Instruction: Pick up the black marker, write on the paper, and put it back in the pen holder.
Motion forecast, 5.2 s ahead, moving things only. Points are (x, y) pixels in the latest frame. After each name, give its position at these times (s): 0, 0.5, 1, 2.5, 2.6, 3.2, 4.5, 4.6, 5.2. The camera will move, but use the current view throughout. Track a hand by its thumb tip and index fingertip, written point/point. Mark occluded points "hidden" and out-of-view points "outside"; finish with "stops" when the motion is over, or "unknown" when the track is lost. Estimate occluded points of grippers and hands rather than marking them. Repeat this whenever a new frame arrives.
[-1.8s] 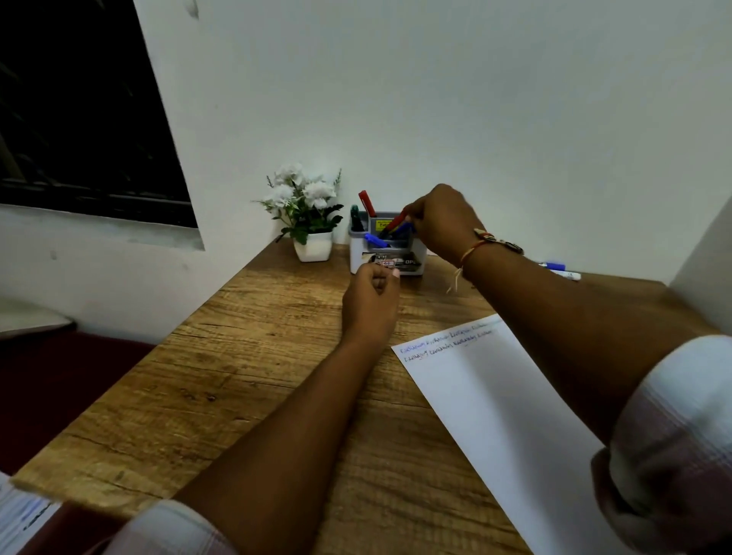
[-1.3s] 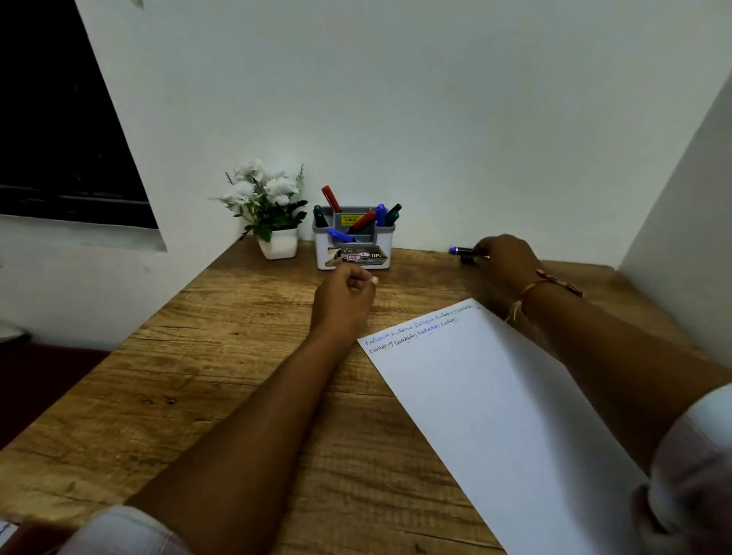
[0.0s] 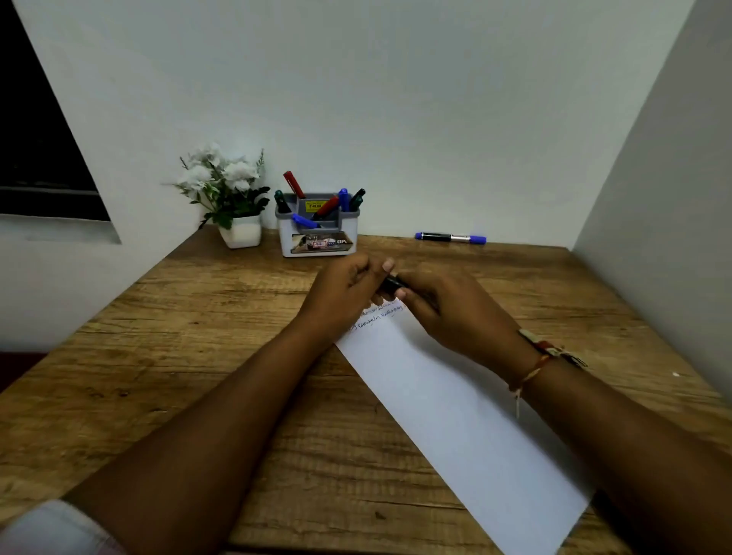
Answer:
white marker with black cap: (403, 289) (412, 300) (453, 288) (470, 278) (468, 278) (471, 277) (474, 277) stops
left hand: (387, 260)/(390, 278) (389, 267)/(390, 284) (387, 286)/(379, 278) (388, 297)/(384, 285) stops
right hand: (399, 288)/(383, 274) (402, 294)/(391, 294) (447, 274)/(428, 262) (440, 287)/(443, 298) (439, 287)/(443, 299) (442, 286)/(448, 299) (445, 286)/(452, 299) stops

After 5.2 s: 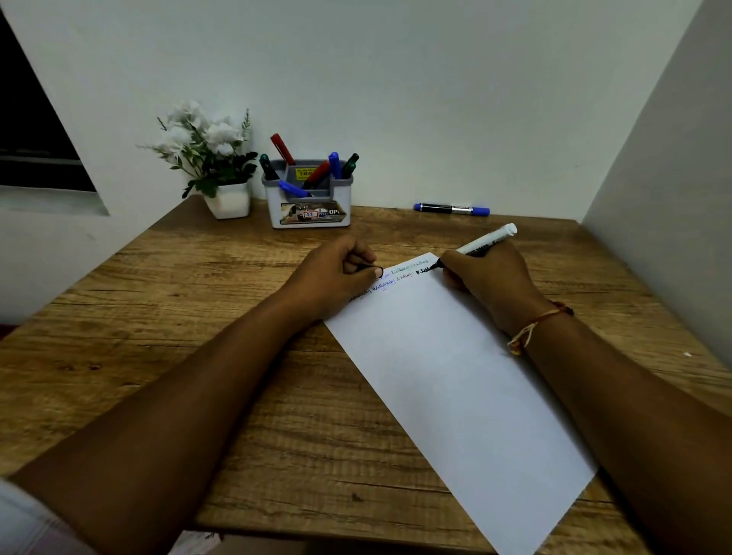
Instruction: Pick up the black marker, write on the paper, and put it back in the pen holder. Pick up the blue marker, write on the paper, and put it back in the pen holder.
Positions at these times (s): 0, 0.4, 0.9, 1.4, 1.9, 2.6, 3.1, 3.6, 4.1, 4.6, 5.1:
white marker with black cap: (475, 246) (474, 246) (476, 245) (482, 244) (485, 241) (456, 233) (442, 240) (435, 237) (340, 191) (293, 114) (312, 152)
left hand: (382, 270)/(375, 259) (380, 271)/(375, 259) (381, 271)/(375, 260) (380, 270)/(375, 259) (380, 270)/(374, 259) (366, 232)/(376, 241) (381, 237)/(391, 251) (376, 235)/(388, 248) (294, 176)/(284, 161) (278, 89)/(268, 75) (302, 115)/(303, 119)
right hand: (445, 257)/(450, 273) (449, 256)/(453, 271) (448, 256)/(453, 268) (449, 252)/(453, 270) (455, 248)/(453, 253) (438, 220)/(419, 233) (423, 232)/(410, 246) (416, 234)/(403, 243) (427, 230)/(423, 230) (411, 247)/(409, 236) (408, 250)/(410, 243)

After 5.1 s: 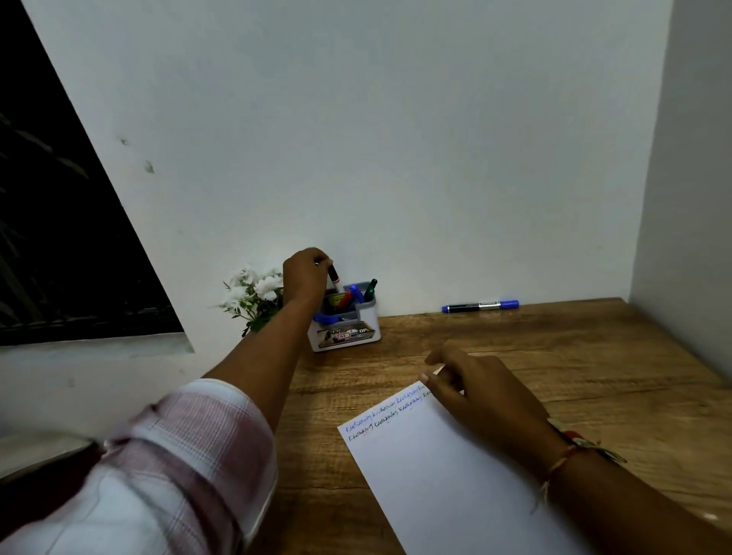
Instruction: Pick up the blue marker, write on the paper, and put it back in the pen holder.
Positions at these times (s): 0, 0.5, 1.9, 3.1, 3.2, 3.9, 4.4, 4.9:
black and silver marker with blue ends: (480, 307) (480, 307) (455, 339) (473, 361) (483, 358) (464, 351) (429, 367) (426, 373)
left hand: (324, 259)/(326, 261) (439, 317)/(444, 307) (411, 396)/(398, 350) (387, 390)/(397, 372) (378, 376)/(386, 357) (371, 390)/(369, 384) (362, 389)/(362, 390) (365, 400)/(365, 396)
right hand: (420, 371)/(424, 360) (445, 384)/(456, 378) (417, 355)/(425, 381) (416, 368)/(399, 386) (416, 364)/(401, 376) (398, 369)/(393, 379) (363, 401)/(376, 409) (364, 413)/(374, 416)

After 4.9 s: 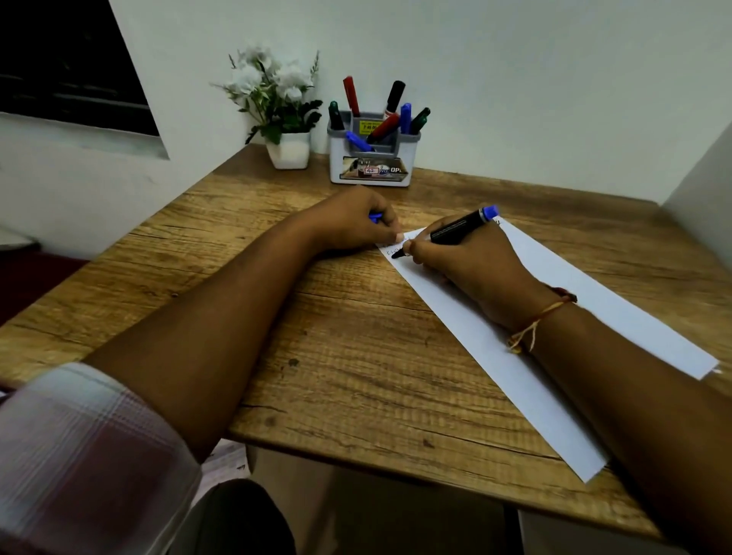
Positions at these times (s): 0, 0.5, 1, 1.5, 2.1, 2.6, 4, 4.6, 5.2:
black and silver marker with blue ends: (447, 232) (448, 234) (453, 230) (453, 231) (456, 229) (458, 230) (465, 228) stops
right hand: (410, 242)/(414, 250) (406, 242)/(416, 253) (410, 239)/(423, 251) (412, 244)/(423, 253) (414, 240)/(426, 252) (419, 240)/(432, 253) (426, 239)/(435, 247) stops

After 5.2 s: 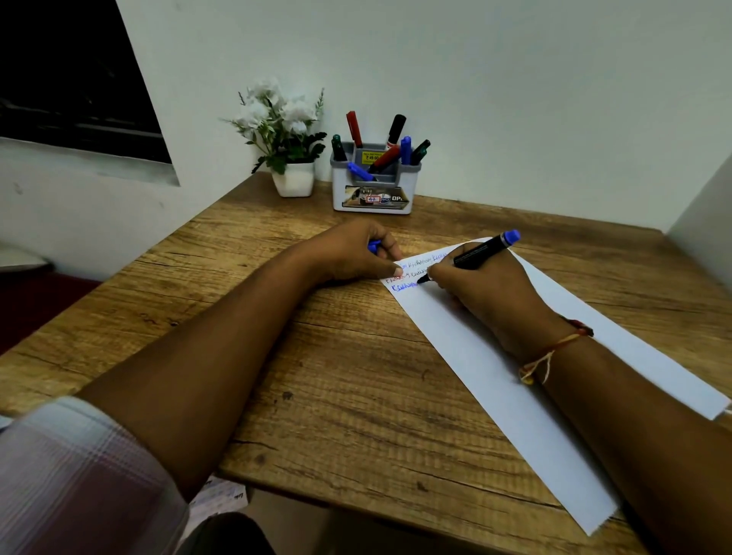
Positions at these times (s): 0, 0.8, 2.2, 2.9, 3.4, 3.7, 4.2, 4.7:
black and silver marker with blue ends: (469, 257) (472, 256) (491, 224) (470, 230) (480, 221) (482, 216) (454, 215) (375, 129)
left hand: (400, 273)/(403, 260) (400, 273)/(402, 259) (408, 246)/(402, 221) (418, 252)/(425, 236) (422, 240)/(431, 235) (423, 235)/(430, 234) (407, 210)/(412, 197) (349, 108)/(332, 97)
right hand: (429, 268)/(438, 277) (434, 266)/(441, 272) (472, 209)/(464, 218) (455, 216)/(448, 233) (458, 212)/(447, 229) (460, 217)/(446, 224) (467, 211)/(456, 207) (469, 219)/(464, 215)

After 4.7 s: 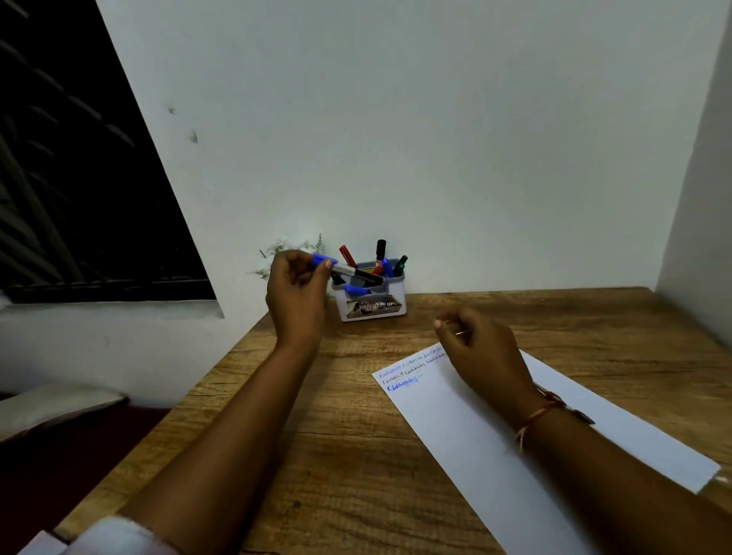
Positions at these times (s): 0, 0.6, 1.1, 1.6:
white sheet of paper: (528, 455) (528, 455) (528, 455) (515, 441)
left hand: (327, 261)/(313, 258) (342, 263)/(343, 263) (388, 320)/(376, 298) (403, 374)/(397, 362)
right hand: (438, 321)/(436, 317) (430, 334)/(431, 343) (435, 338)/(440, 336) (464, 359)/(468, 341)

